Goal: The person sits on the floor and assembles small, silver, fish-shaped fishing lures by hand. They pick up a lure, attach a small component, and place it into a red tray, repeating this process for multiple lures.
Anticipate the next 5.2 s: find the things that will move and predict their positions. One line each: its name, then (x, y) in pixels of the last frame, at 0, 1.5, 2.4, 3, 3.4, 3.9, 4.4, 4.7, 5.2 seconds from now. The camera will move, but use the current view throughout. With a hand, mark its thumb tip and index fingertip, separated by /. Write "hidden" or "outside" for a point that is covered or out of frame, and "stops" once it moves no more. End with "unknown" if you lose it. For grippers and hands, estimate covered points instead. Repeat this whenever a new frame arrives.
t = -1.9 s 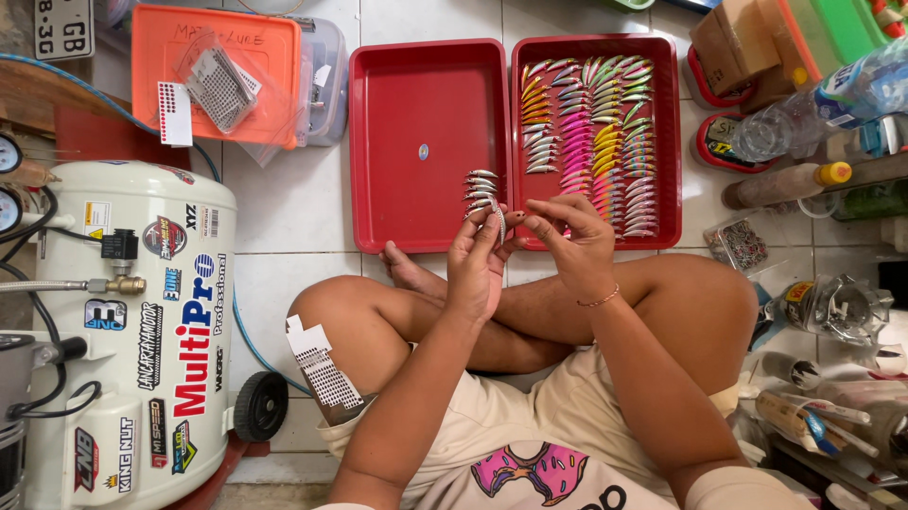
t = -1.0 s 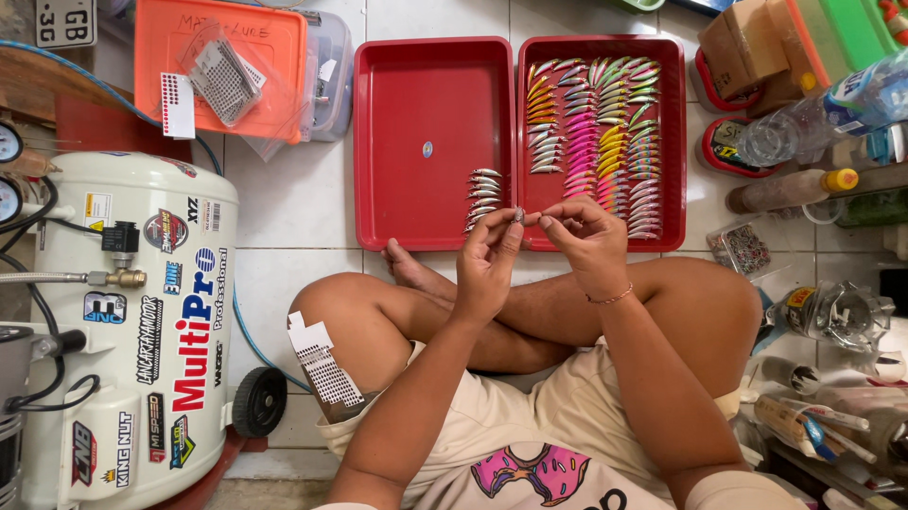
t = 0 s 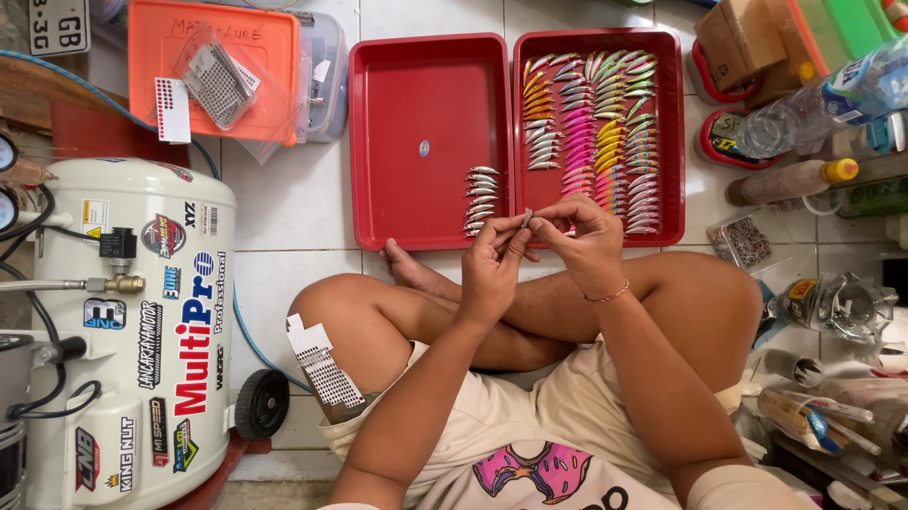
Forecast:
silver fish-shaped lure: (525, 220) (510, 206) (521, 217) stops
left hand: (525, 231)/(525, 219) (509, 219)/(515, 209) (520, 224)/(531, 205) (533, 230)/(533, 212) (534, 228)/(533, 209) (532, 227)/(534, 210) (531, 226)/(539, 210) (514, 218)/(523, 200) (506, 212)/(509, 204)
right hand: (531, 221)/(540, 210) (541, 214)/(547, 202) (546, 217)/(552, 211) (529, 228)/(536, 216) (528, 226)/(533, 217) (537, 220)/(534, 214) (555, 212)/(552, 206) (526, 225)/(531, 217) (534, 227)/(536, 221)

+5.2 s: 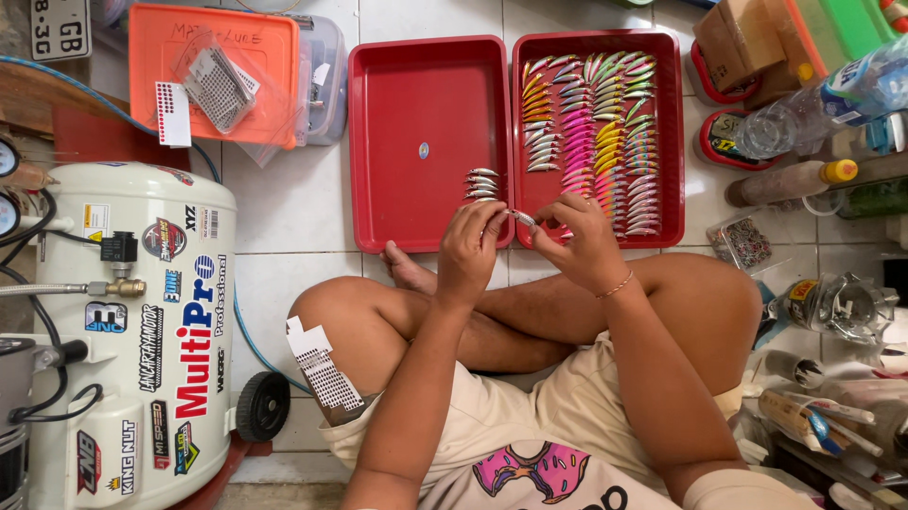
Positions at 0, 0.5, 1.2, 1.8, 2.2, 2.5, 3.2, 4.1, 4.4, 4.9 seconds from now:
silver fish-shaped lure: (521, 217) (488, 152) (476, 162) stops
silver fish-shaped lure: (542, 167) (542, 167) (542, 167) (531, 141) (497, 207) (485, 233) (489, 227) (489, 227) (488, 226) (502, 230)
left hand: (505, 213)/(507, 205) (467, 165)/(464, 162) (460, 169)/(459, 167) (445, 150)/(458, 156) (486, 201)/(508, 221) (486, 242)/(498, 243) (488, 229)/(499, 218) (492, 232)/(500, 220) (493, 232)/(499, 221) (514, 239)/(512, 227)
right hand: (533, 228)/(535, 222) (561, 158)/(566, 153) (548, 174)/(554, 170) (546, 149)/(548, 145) (524, 199)/(521, 200) (547, 230)/(554, 215) (531, 224)/(535, 195) (513, 224)/(514, 223) stops

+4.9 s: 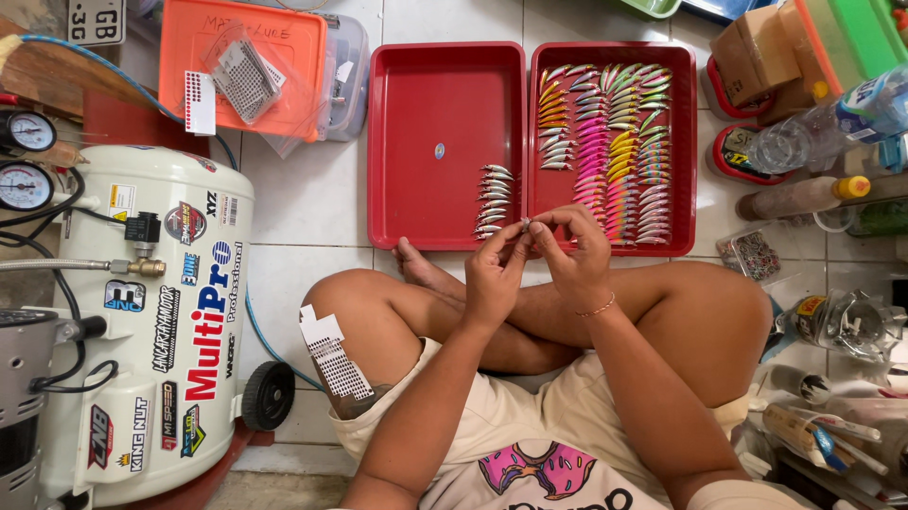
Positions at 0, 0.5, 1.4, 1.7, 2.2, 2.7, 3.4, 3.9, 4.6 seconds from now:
left hand: (535, 235)/(533, 224) (531, 235)/(531, 224) (528, 234)/(536, 227) (508, 224)/(520, 213) (514, 225)/(518, 213) (525, 233)/(533, 211) (539, 237)/(538, 222) (540, 238)/(539, 225) (528, 233)/(534, 216)
right hand: (537, 222)/(538, 221) (533, 225)/(538, 221) (569, 214)/(560, 233) (542, 228)/(545, 222) (536, 228)/(538, 230) (545, 225)/(549, 223) (534, 234)/(543, 225) (533, 229)/(544, 221) (549, 228)/(551, 222)

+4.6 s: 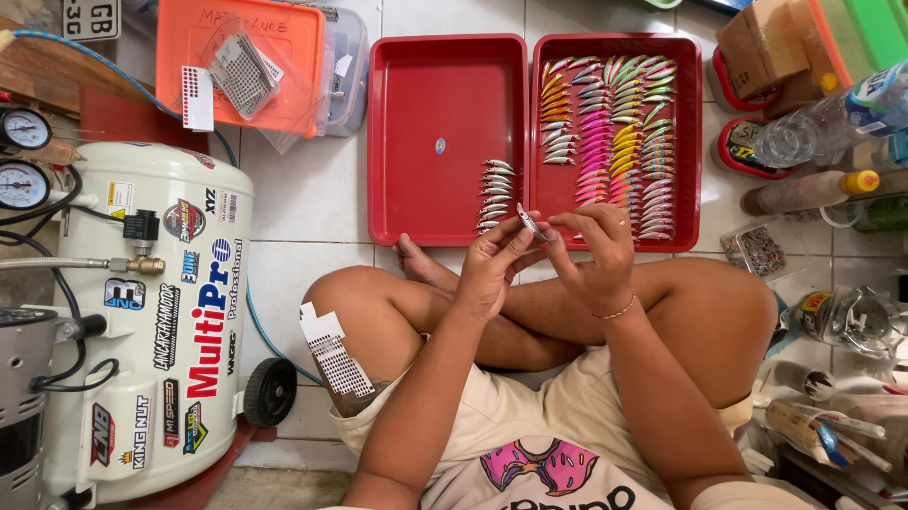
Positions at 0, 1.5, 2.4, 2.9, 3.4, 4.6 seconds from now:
silver fish-shaped lure: (531, 224) (495, 149) stops
silver fish-shaped lure: (558, 160) (558, 160) (558, 160) (558, 160) (558, 160) (534, 227)
left hand: (530, 230)/(536, 212) (477, 155)/(476, 154) (479, 162)/(483, 160) (487, 165)/(482, 155) (492, 154)/(486, 146) (519, 235)/(534, 255)
right hand: (551, 225)/(553, 219) (597, 186)/(600, 194) (589, 191)/(593, 194) (607, 174)/(611, 179) (573, 159)/(582, 149) (561, 220)/(562, 221)

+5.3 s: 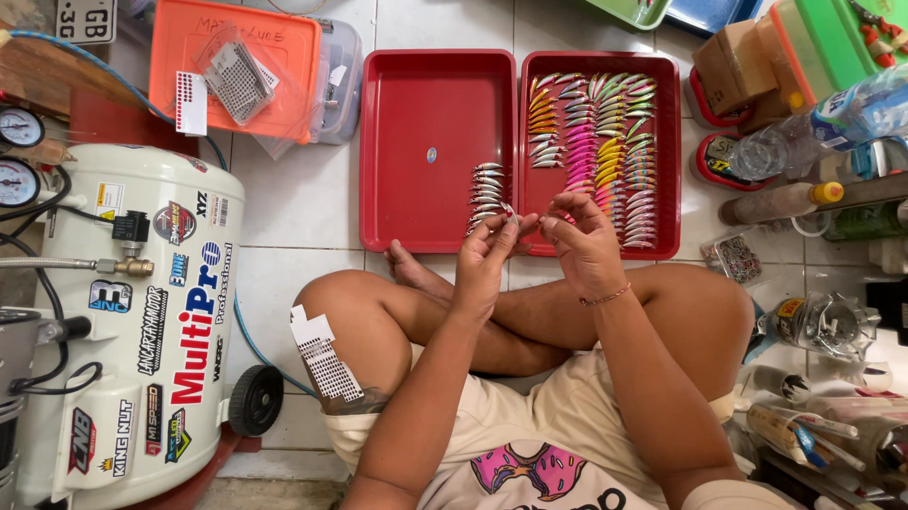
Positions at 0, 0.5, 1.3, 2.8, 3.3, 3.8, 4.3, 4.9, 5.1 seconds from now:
silver fish-shaped lure: (511, 217) (512, 217) (505, 221) (507, 221) (526, 225) stops
left hand: (513, 225)/(519, 217) (513, 225)/(522, 220) (500, 222)/(511, 215) (507, 223)/(515, 215) (531, 234)/(531, 226) (535, 233)/(533, 223) (532, 234)/(535, 230) stops
right hand: (546, 223)/(559, 199) (543, 214)/(562, 198) (532, 221)/(537, 214) (541, 221)/(546, 220) stops

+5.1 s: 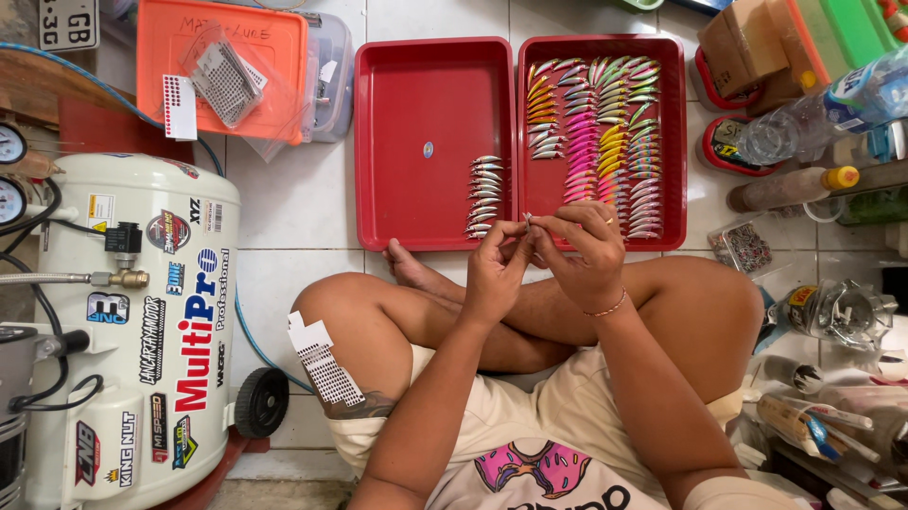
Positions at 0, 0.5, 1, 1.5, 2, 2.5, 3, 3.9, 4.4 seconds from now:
silver fish-shaped lure: (528, 220) (528, 219) (517, 217) (506, 215) (519, 224) (522, 226) (523, 224) (509, 214) (513, 219)
left hand: (533, 235)/(535, 231) (532, 236)/(535, 232) (518, 225)/(525, 218) (512, 223)/(516, 211) (528, 229)/(534, 214) (534, 232)/(539, 217) (534, 236)/(540, 228) (517, 223)/(519, 208) (502, 217)/(501, 210)
right hand: (537, 222)/(536, 221) (534, 221)/(534, 220) (562, 210)/(568, 207) (536, 222)/(536, 222) (532, 222)/(537, 216) (527, 232)/(534, 222) stops

